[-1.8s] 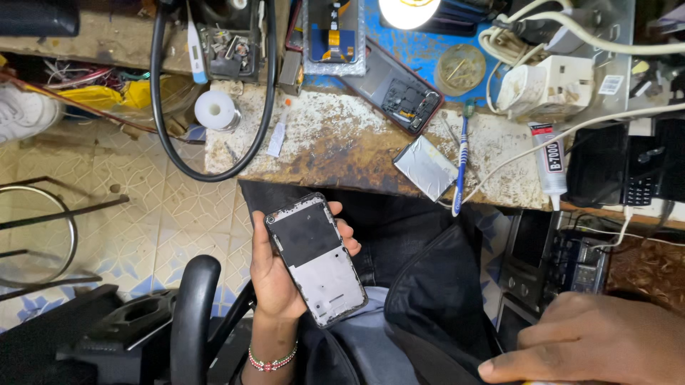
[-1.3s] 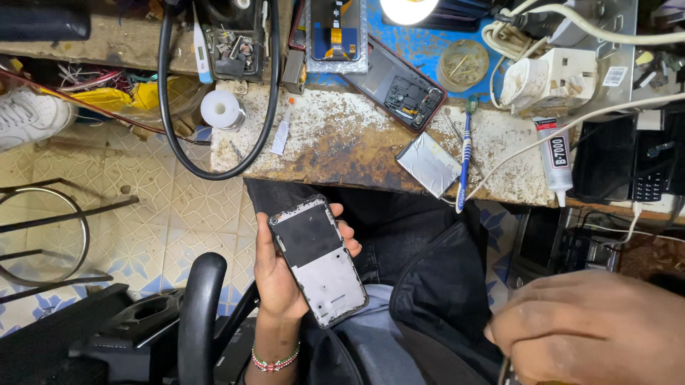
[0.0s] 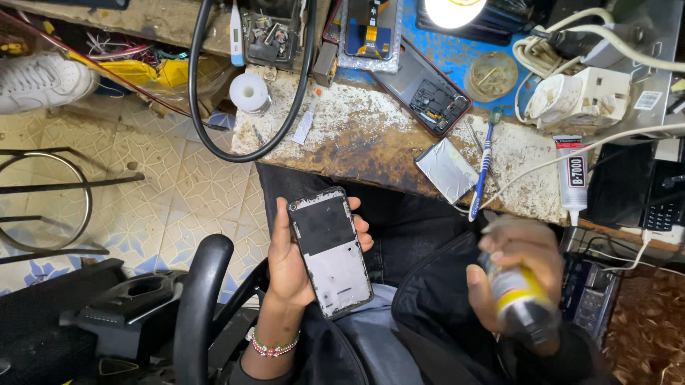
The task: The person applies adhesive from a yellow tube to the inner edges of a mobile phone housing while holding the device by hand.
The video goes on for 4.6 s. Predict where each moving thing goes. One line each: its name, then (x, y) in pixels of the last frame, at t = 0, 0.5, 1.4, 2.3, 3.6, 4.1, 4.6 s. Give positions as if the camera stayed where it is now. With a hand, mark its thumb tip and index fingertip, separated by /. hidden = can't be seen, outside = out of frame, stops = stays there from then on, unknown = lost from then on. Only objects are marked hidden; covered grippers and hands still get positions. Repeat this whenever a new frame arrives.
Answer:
mobile phone housing: (330, 252) (330, 252) (339, 252) (350, 253) (355, 253) stops
yellow adhesive tube: (517, 291) (489, 254) (451, 204) (408, 254) stops
left hand: (279, 205)/(358, 205) (278, 203)/(357, 205) (289, 203)/(368, 205) (300, 212)/(376, 202) (305, 215)/(378, 201) stops

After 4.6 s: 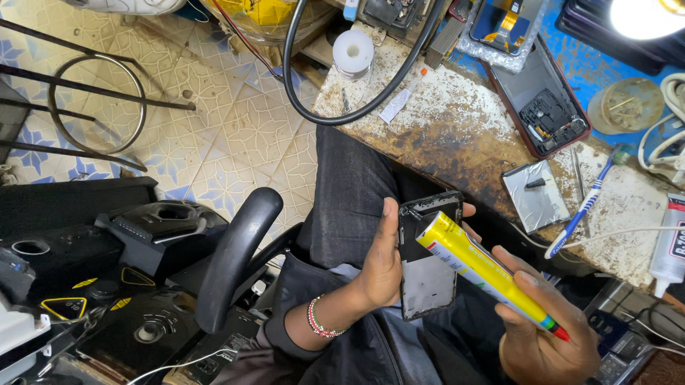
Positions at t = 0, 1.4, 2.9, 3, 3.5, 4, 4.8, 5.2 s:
yellow adhesive tube: (488, 274) (488, 278) (491, 283) (492, 284) (495, 288) stops
left hand: (390, 201)/(471, 211) (391, 203)/(475, 216) (394, 201)/(477, 218) (394, 201)/(478, 218) (398, 201)/(481, 223) stops
right hand: (505, 302)/(520, 278) (505, 308)/(521, 283) (512, 310)/(523, 282) (512, 310)/(523, 284) (515, 316)/(529, 286) (518, 315)/(527, 287) (512, 318)/(517, 287) (519, 316)/(521, 283)

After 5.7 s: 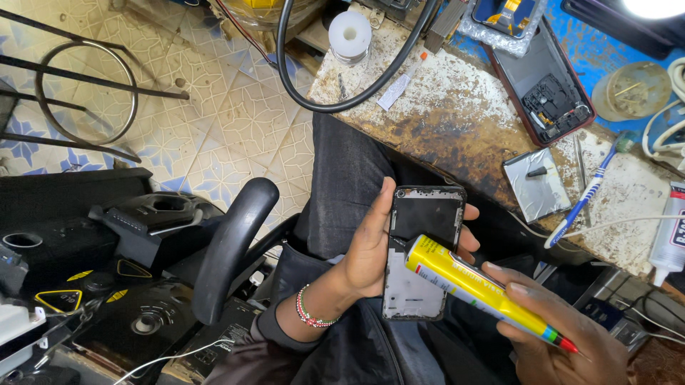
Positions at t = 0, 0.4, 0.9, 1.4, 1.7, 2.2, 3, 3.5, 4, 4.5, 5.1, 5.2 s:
mobile phone housing: (423, 252) (424, 254) (421, 251) (419, 251) (420, 251) (418, 250) (415, 245) (415, 245) (413, 239) stops
yellow adhesive tube: (485, 291) (486, 284) (484, 291) (481, 295) (481, 300) (478, 305) (473, 311) (474, 308) (473, 316) (472, 314) (478, 317) (484, 307)
left hand: (388, 180)/(474, 214) (390, 181)/(476, 214) (390, 177)/(474, 213) (388, 176)/(472, 212) (390, 174)/(474, 213) (388, 173)/(473, 212) (381, 167)/(468, 205) (378, 167)/(468, 203) (375, 164)/(466, 198) (375, 162)/(464, 196) stops
right hand: (509, 315)/(511, 283) (508, 313)/(513, 277) (510, 317)/(509, 283) (503, 323)/(505, 288) (504, 327)/(504, 293) (501, 337)/(501, 297) (498, 360)/(494, 307) (501, 341)/(497, 302) outside/(492, 313) (503, 355)/(493, 307) (511, 373)/(498, 311) (513, 330)/(511, 297)

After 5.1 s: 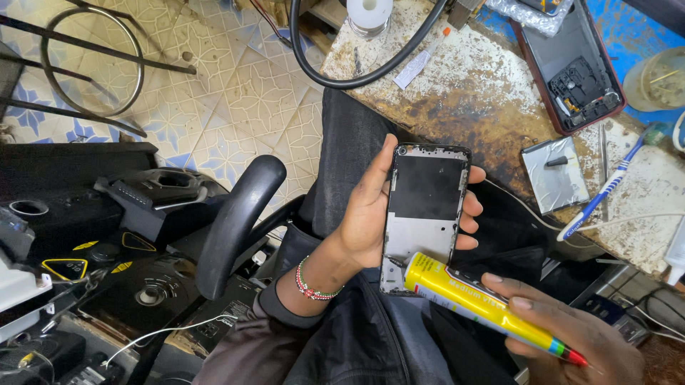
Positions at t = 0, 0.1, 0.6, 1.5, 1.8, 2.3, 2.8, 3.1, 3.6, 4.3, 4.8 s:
mobile phone housing: (424, 219) (425, 219) (432, 225) (432, 226) (433, 227) (433, 229) (435, 231) (433, 229) (424, 219) stops
yellow adhesive tube: (488, 306) (497, 296) (516, 262) (515, 262) (513, 264) (513, 268) (521, 263) (520, 274) (493, 290) (486, 300) (488, 294)
left hand: (388, 138)/(482, 177) (390, 139)/(481, 176) (408, 152)/(490, 183) (409, 152)/(490, 185) (409, 152)/(491, 186) (410, 153)/(492, 186) (417, 157)/(495, 191) (409, 153)/(492, 187) (388, 141)/(476, 173) stops
right hand: (519, 363)/(511, 301) (527, 320)/(526, 287) (540, 297)/(555, 260) (537, 295)/(552, 258) (535, 297)/(549, 261) (540, 300)/(547, 265) (546, 294)/(559, 261) (542, 307)/(552, 272) (518, 307)/(523, 280) (517, 340)/(507, 294) (513, 310)/(514, 284)

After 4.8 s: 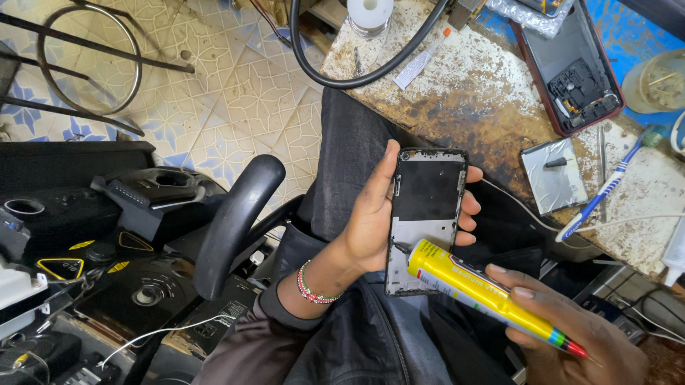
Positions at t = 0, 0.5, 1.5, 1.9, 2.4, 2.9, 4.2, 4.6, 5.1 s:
mobile phone housing: (426, 220) (427, 221) (428, 222) (422, 215) (417, 209) (419, 211) (421, 212) (424, 217) (425, 218)
yellow adhesive tube: (490, 296) (493, 299) (489, 310) (514, 303) (477, 289) (477, 286) (478, 293) (487, 286) (487, 287)
left hand: (390, 144)/(480, 176) (392, 144)/(481, 177) (393, 145)/(483, 179) (388, 137)/(475, 171) (381, 131)/(468, 164) (384, 133)/(472, 166) (385, 134)/(473, 168) (389, 138)/(478, 174) (393, 140)/(481, 176)
right hand: (516, 312)/(516, 286) (521, 315)/(519, 289) (518, 362)/(505, 301) (548, 352)/(539, 295) (503, 315)/(501, 283) (503, 316)/(502, 281) (505, 313)/(500, 281) (511, 315)/(511, 280) (510, 316)/(511, 281)

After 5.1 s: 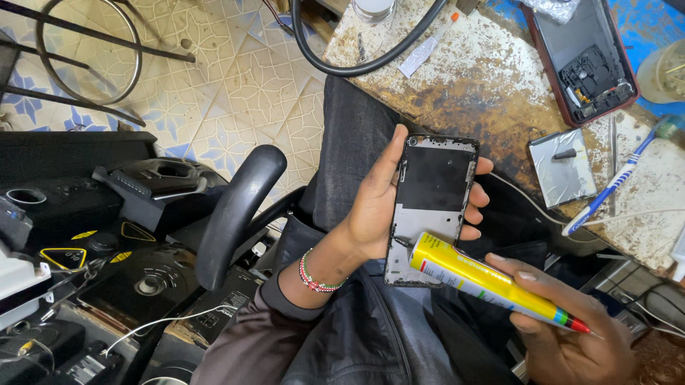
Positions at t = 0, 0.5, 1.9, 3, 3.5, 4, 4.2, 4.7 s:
yellow adhesive tube: (493, 281) (494, 282) (485, 297) (483, 301) (482, 306) (484, 303) (483, 306) (480, 312)
right hand: (517, 311)/(519, 276) (519, 309)/(519, 275) (517, 323)/(508, 285) (514, 330)/(503, 291) (515, 334)/(501, 293) (517, 335)/(508, 294) (516, 335)/(506, 294) (512, 338)/(500, 299)

